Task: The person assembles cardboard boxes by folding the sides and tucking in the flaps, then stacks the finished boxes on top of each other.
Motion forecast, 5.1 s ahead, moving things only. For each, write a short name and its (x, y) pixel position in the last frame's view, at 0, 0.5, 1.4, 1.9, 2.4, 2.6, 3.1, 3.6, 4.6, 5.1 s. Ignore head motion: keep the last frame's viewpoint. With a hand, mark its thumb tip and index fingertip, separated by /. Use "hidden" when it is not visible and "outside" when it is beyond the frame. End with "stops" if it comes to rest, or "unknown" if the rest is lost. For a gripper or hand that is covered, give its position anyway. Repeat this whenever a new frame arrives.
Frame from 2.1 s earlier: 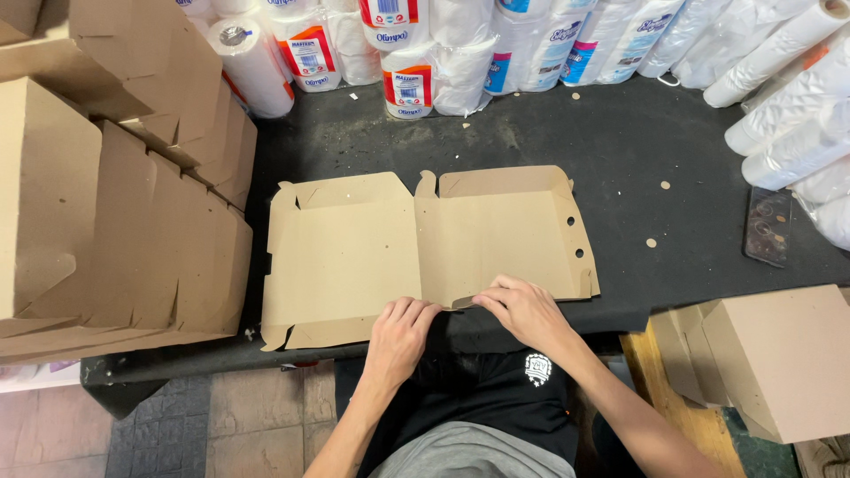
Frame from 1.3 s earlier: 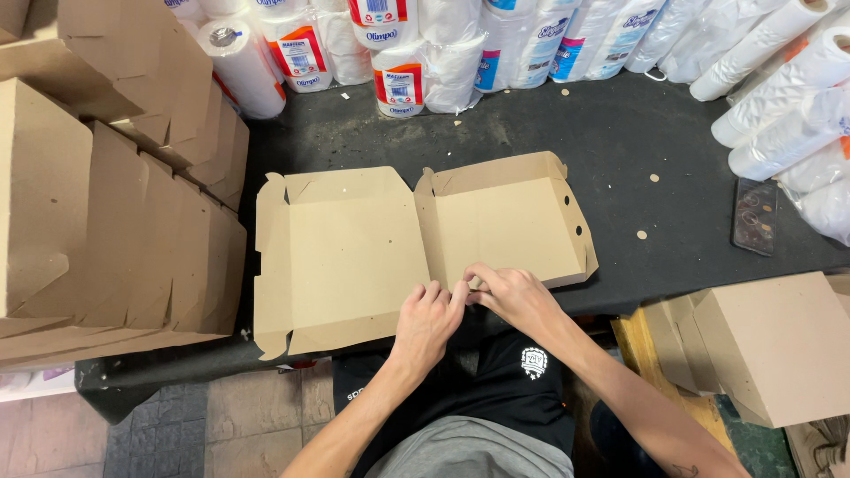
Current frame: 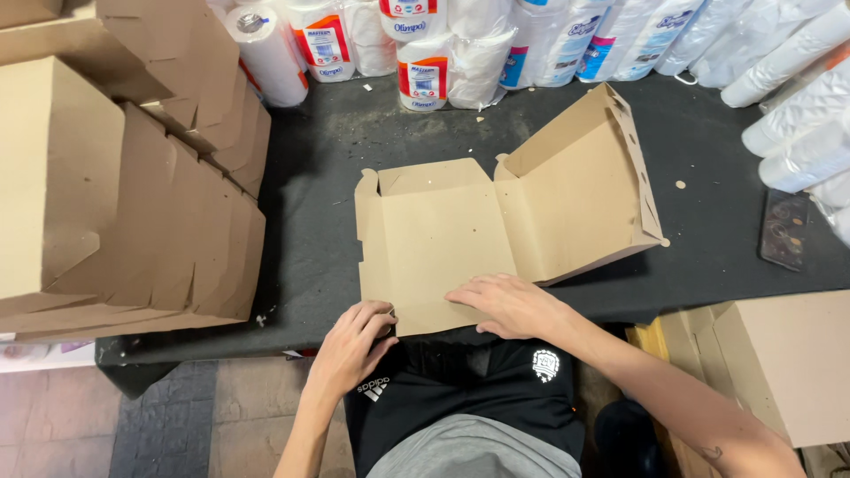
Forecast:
brown cardboard pizza box: (511, 226) (505, 217) (509, 229) (527, 224) (430, 216) (432, 217) (461, 225) (467, 215) (463, 215) (443, 186)
left hand: (396, 337)/(391, 322) (369, 311)/(374, 306) (358, 285)/(380, 273) (495, 303)/(482, 280) (490, 292)/(472, 282) (487, 295)/(472, 284) (434, 323)/(431, 297) (422, 293)/(420, 294) (346, 325)/(359, 306) (423, 349)/(447, 332)
right hand: (484, 329)/(451, 296) (456, 287)/(454, 294) (532, 312)/(523, 318) (579, 292)/(574, 289) (578, 311)/(576, 302) (569, 304)/(566, 300) (603, 285)/(595, 275) (482, 292)/(481, 288) (466, 344)/(473, 334) (504, 250)/(527, 218)

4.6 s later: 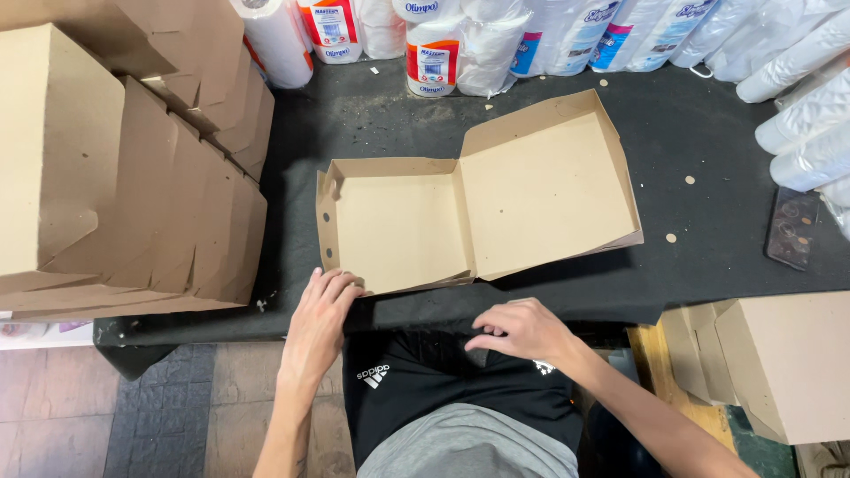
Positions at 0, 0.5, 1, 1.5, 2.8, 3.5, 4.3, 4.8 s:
brown cardboard pizza box: (471, 206) (454, 176) (460, 161) (457, 162) (450, 224) (445, 231) (414, 246) outside
left hand: (350, 314)/(364, 295) (427, 340)/(452, 324) (491, 300)/(487, 285) (368, 292)/(371, 283) (334, 252)/(361, 246) (399, 270)/(375, 256) (376, 312)/(350, 283) outside
right hand: (471, 337)/(478, 327) (515, 243)/(539, 211) (503, 303)/(504, 285) (479, 298)/(477, 283) (530, 260)/(512, 251) (514, 255)/(519, 245) (476, 321)/(482, 261) (480, 295)/(478, 284)

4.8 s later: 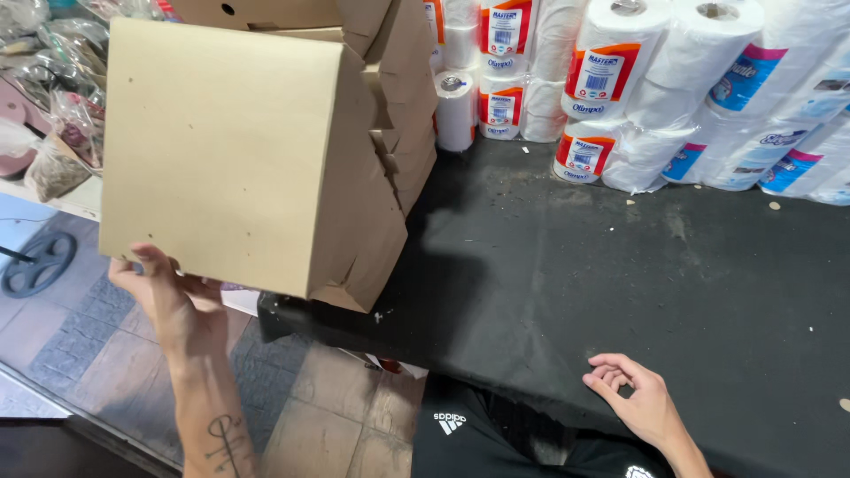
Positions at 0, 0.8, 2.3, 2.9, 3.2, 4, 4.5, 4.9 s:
brown cardboard pizza box: (226, 159) (241, 146) hidden hidden hidden hidden (260, 160) (260, 160)
brown cardboard pizza box: hidden hidden outside outside hidden outside (613, 290) (605, 288)
left hand: (146, 249)/(143, 259) (166, 195)/(130, 208) unknown
right hand: (588, 381)/(589, 370) (587, 380)/(586, 384) outside outside unknown

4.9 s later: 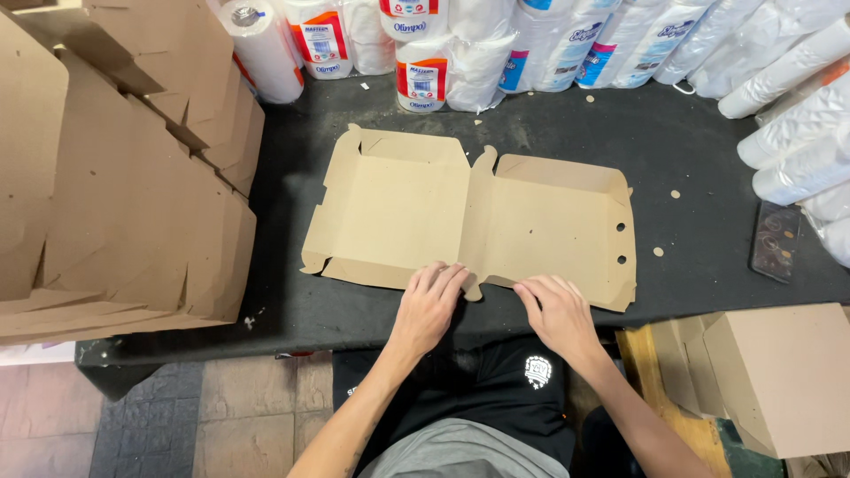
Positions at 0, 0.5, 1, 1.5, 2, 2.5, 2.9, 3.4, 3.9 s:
brown cardboard pizza box: (471, 219) (475, 216) (473, 214) (488, 198) (478, 199) (474, 202) (485, 225) (502, 216) (441, 221)
left hand: (456, 289)/(466, 270) (472, 273)/(479, 270) (476, 282)/(470, 257) (350, 295)/(350, 288) (341, 285)/(345, 284) (380, 280)/(369, 277) (389, 258)/(399, 255) (482, 289)/(467, 276) (479, 281)/(463, 279)
right hand: (518, 289)/(514, 289) (500, 282)/(495, 252) (499, 279)/(479, 233) (491, 279)/(473, 270) (415, 272)/(410, 275) (430, 288)/(411, 296) (535, 315)/(524, 317) (539, 363)/(541, 330) (579, 327)/(575, 323)

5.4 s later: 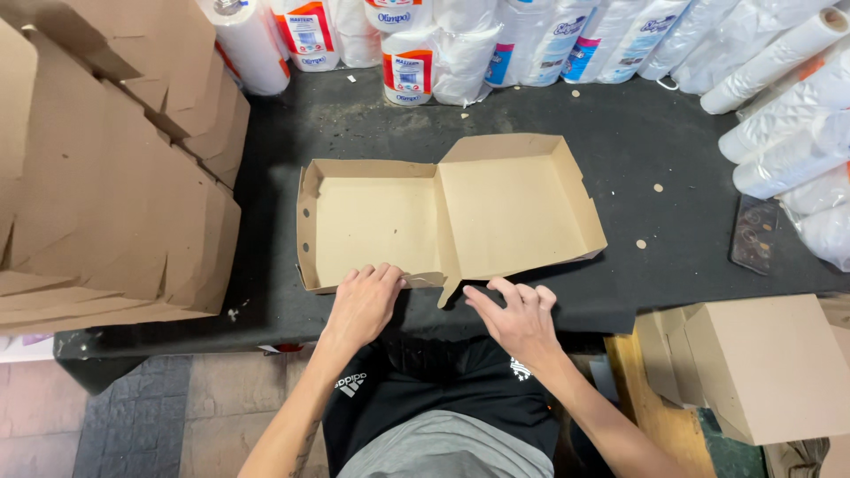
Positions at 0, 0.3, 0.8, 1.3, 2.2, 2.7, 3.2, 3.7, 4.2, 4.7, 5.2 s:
brown cardboard pizza box: (449, 219) (441, 215) (441, 214) (442, 214) (429, 174) (429, 181) (427, 178) (423, 177) (426, 177) (430, 246) (428, 249)
left hand: (401, 286)/(397, 286) (404, 295)/(399, 281) (398, 304)/(398, 269) (326, 351)/(369, 334) (480, 302)/(466, 297) (352, 321)/(354, 321) (361, 315)/(368, 312) (370, 307)/(374, 302) (363, 311)/(363, 307) (332, 298)/(353, 290) (377, 298)/(361, 293)
right hand: (474, 298)/(470, 290) (449, 278)/(455, 277) (424, 283)/(420, 282) (503, 242)/(517, 237) (497, 305)/(493, 292) (487, 312)/(487, 308) (491, 312)/(488, 296) (473, 311)/(470, 287) (479, 187)/(492, 161) (526, 247)/(514, 238) (482, 285)/(490, 265)

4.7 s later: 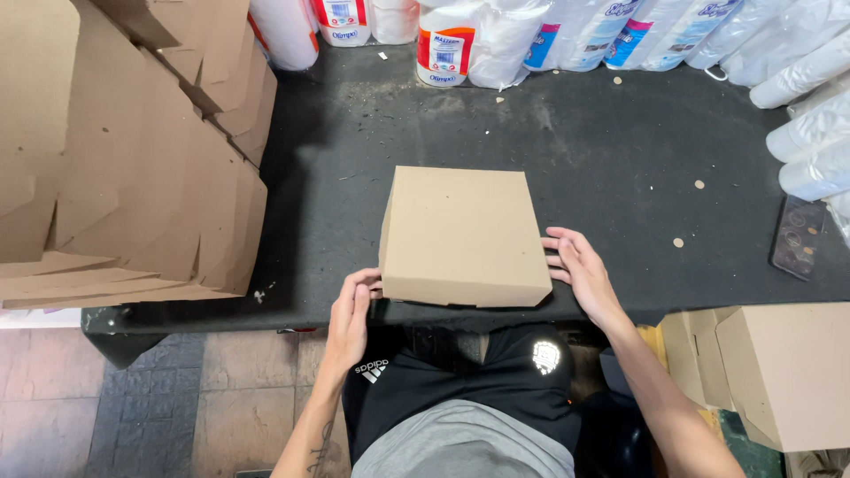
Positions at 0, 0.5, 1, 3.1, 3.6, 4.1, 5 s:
brown cardboard pizza box: (462, 235) (459, 237) (416, 242) hidden hidden hidden hidden
flat brown cardboard box blank: hidden hidden hidden outside outside outside (558, 204)
left hand: (360, 284)/(381, 277) (407, 286)/(387, 280) (328, 351)/(274, 296) unknown
right hand: (562, 240)/(548, 230) (515, 277)/(522, 256) (497, 324)/(490, 265) outside outside outside (626, 300)/(601, 283)

